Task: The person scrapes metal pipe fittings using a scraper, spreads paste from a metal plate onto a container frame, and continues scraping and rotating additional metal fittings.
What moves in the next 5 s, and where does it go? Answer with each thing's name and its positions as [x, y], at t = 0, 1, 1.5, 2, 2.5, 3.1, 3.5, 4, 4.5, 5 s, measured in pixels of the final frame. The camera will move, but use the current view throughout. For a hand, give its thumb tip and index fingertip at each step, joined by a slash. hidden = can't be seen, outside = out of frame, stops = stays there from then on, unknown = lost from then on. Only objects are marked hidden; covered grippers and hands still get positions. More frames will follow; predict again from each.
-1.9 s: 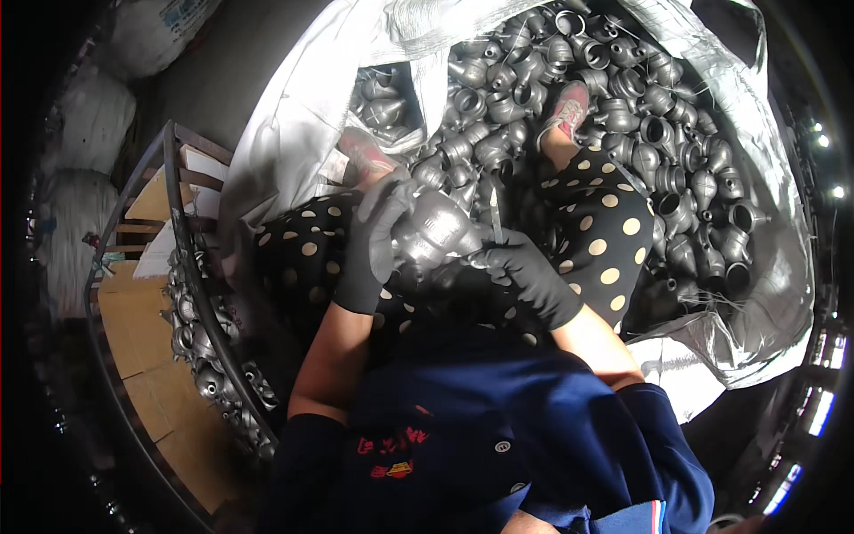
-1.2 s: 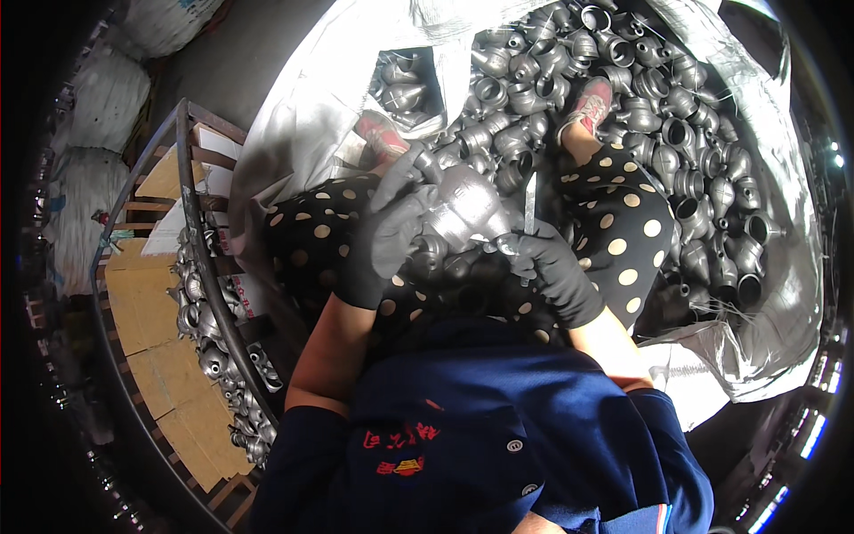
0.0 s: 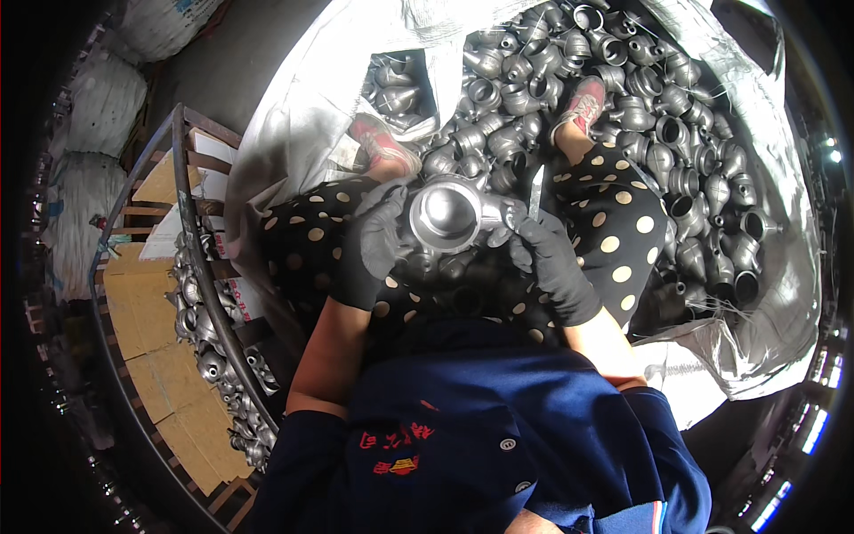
gray metal pipe fitting: [448, 215] [451, 207] [453, 232] [442, 211] [415, 199] stops
thin metal scraper blade: [535, 203] [534, 205] [551, 186] [489, 198] [465, 228] [462, 229] [462, 231] [462, 244] [474, 219] [469, 236]
left hand: [395, 194]/[410, 180] [396, 193]/[412, 199] [429, 233]/[437, 210] [401, 213]/[421, 195] [396, 230]/[418, 197] [402, 242]/[421, 215] [402, 241]/[414, 209] [410, 254]/[429, 228] [413, 244]/[422, 209] [408, 241]/[418, 212]
right hand: [512, 218]/[495, 208] [511, 216]/[496, 208] [530, 212]/[517, 216] [503, 231]/[487, 191] [485, 249]/[468, 212] [479, 249]/[456, 214] [485, 256]/[460, 240] [474, 244]/[462, 257] [490, 235]/[475, 218] [489, 256]/[469, 234]

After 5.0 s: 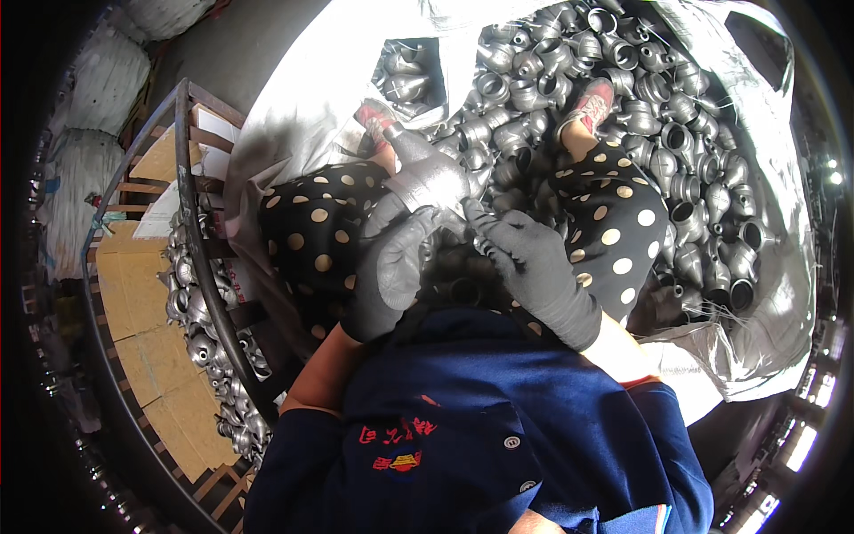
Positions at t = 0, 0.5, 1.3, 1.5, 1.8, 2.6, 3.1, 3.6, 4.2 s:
gray metal pipe fitting: [430, 182] [429, 189] [447, 199] [449, 195] [450, 200] [483, 238] [485, 235] [478, 233] [493, 227]
thin metal scraper blade: [478, 224] [494, 208] [512, 187] [512, 185] [512, 186] [529, 171] [541, 171] [542, 177] [563, 176]
left hand: [416, 226]/[427, 198] [426, 221]/[427, 185] [427, 203]/[436, 185] [438, 216]/[449, 192] [436, 220]/[445, 194] [473, 257]/[480, 238] [470, 250]/[471, 237] [459, 198]/[466, 213] [473, 265]/[482, 218]
right hand: [496, 246]/[478, 222] [503, 240]/[497, 203] [517, 206]/[498, 194] [518, 206]/[499, 193] [518, 206]/[497, 192] [521, 186]/[499, 186] [523, 191]/[507, 195] [516, 202]/[510, 204] [540, 192]/[524, 195]

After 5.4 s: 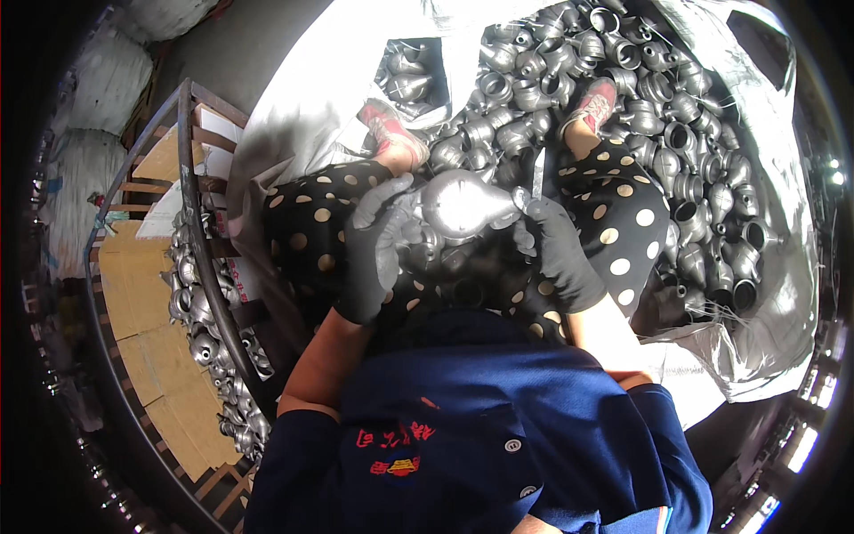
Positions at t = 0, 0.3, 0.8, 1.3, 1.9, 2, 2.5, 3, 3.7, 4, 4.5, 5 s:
gray metal pipe fitting: [460, 206] [445, 220] [435, 225] [433, 225] [153, 295] [158, 313] hidden hidden hidden hidden hidden hidden
thin metal scraper blade: [538, 180] [521, 185] [509, 183] [496, 189] [599, 206] [615, 209] [680, 225] [624, 253] [666, 254] [631, 237] [594, 226] [596, 237]
rectangular metal plate with yellow paste: hidden hidden hidden hidden hidden hidden [651, 210] [620, 202] [645, 177] [570, 164] [560, 163] [561, 161]
left hand: [401, 205]/[411, 184] [385, 202]/[396, 188] [382, 215]/[387, 198] [393, 202]/[389, 197] [135, 312]/[126, 299] [137, 322]/[135, 315] [132, 209]/[143, 195] [574, 194]/[579, 178] [613, 216]/[619, 188] [570, 230]/[569, 202] [564, 235]/[560, 211] [562, 237]/[558, 216]
right hand: [522, 195]/[508, 215] [510, 196]/[497, 221] [506, 192]/[485, 234] [492, 197]/[472, 235] [495, 238]/[482, 218] [492, 237]/[483, 206] [664, 240]/[657, 223] [608, 244]/[605, 243] [642, 261]/[635, 256] [627, 253]/[629, 228] [600, 262]/[608, 227] [600, 270]/[605, 235]

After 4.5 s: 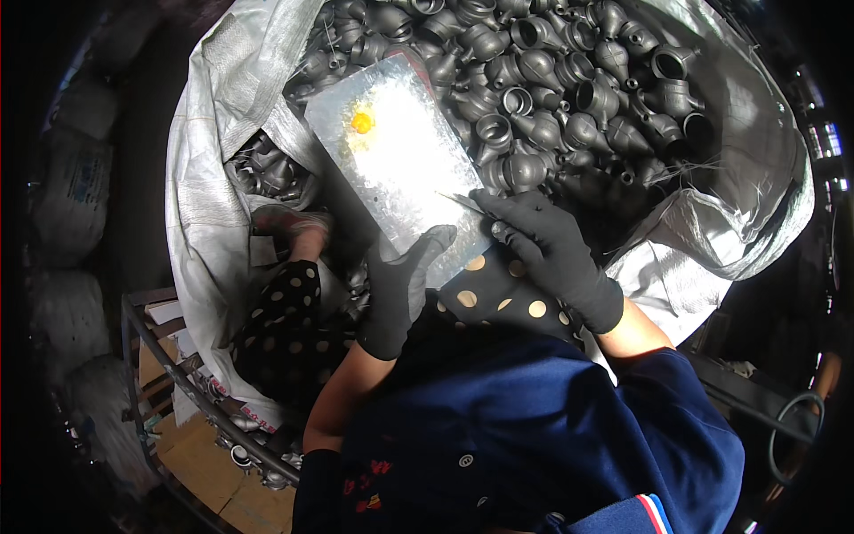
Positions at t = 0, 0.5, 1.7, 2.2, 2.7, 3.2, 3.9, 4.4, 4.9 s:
thin metal scraper blade: [467, 206] [478, 213] [478, 194] [483, 199] [479, 228] [479, 221] [478, 194] [473, 201] [473, 201]
right hand: [499, 233]/[482, 196] [506, 239]/[484, 206] [494, 211]/[481, 176] [499, 216]/[484, 178] [492, 242]/[466, 212] [493, 230]/[476, 197] [496, 207]/[476, 173] [501, 216]/[470, 187] [501, 223]/[469, 191]

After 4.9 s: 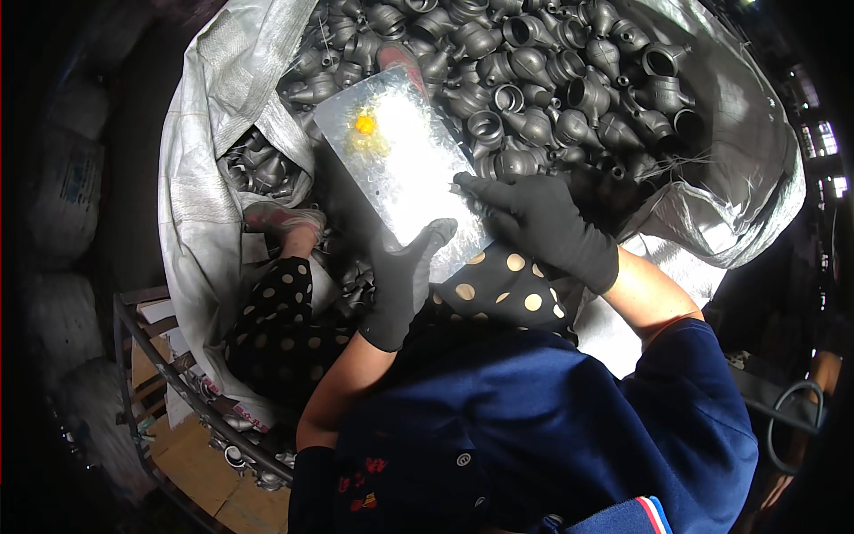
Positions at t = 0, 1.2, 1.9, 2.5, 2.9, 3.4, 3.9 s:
thin metal scraper blade: [466, 194] [465, 177] [472, 188] [480, 227] [396, 225] [342, 235] [297, 253]
rectangular metal plate with yellow paste: [406, 174] [409, 171] [409, 168] [398, 182] [317, 196] [283, 221] [231, 252]
left hand: [446, 224]/[435, 208] [444, 224]/[435, 208] [441, 223]/[429, 199] [387, 204]/[418, 189] [315, 224]/[333, 194] [296, 243]/[300, 218] [232, 271]/[250, 238]
right hand: [494, 216]/[462, 183] [484, 195]/[459, 169] [494, 203]/[473, 180] [489, 241]/[478, 204] [413, 233]/[386, 207] [373, 234]/[339, 222] [313, 232]/[283, 250]

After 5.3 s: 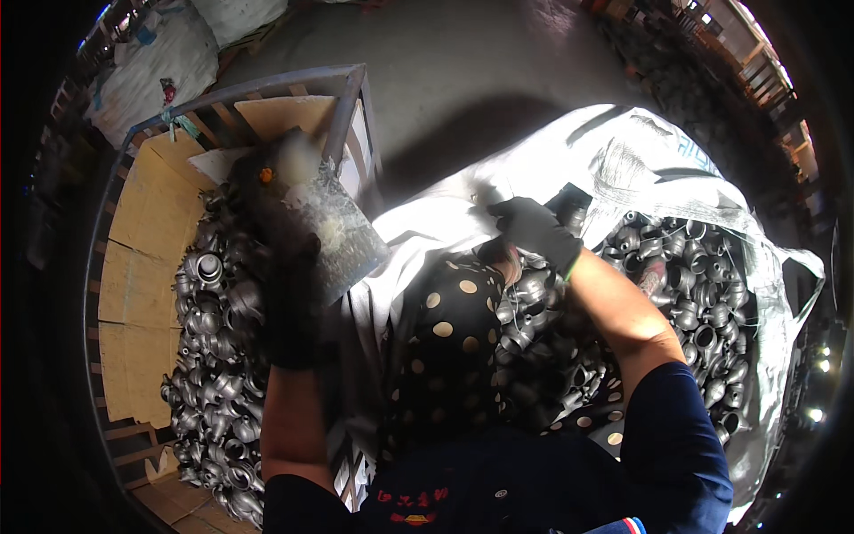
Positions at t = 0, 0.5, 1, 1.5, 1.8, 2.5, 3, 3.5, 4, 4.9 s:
thin metal scraper blade: [486, 210] [483, 218] [430, 175] [374, 179] [423, 186] [484, 241] [492, 267] [578, 310] [590, 331] [579, 325]
rectangular metal plate with yellow paste: [311, 216] [308, 214] [309, 212] [306, 213] [301, 217] [298, 210] [306, 207] [517, 267] [530, 291] [544, 310]
left hand: [312, 255]/[304, 227] [304, 239]/[273, 226] [301, 251]/[278, 233] [308, 247]/[273, 224] [309, 256]/[281, 229] [277, 248]/[274, 223] [296, 242]/[279, 211] [493, 312]/[501, 288] [522, 321]/[528, 303] [533, 353]/[537, 336]
right hand: [496, 218]/[488, 212] [488, 227]/[487, 238] [449, 193]/[433, 179] [376, 187]/[373, 182] [431, 202]/[424, 195] [502, 259]/[488, 252] [508, 315]/[506, 307] [565, 337]/[554, 322] [588, 351]/[598, 318] [586, 348]/[588, 315]

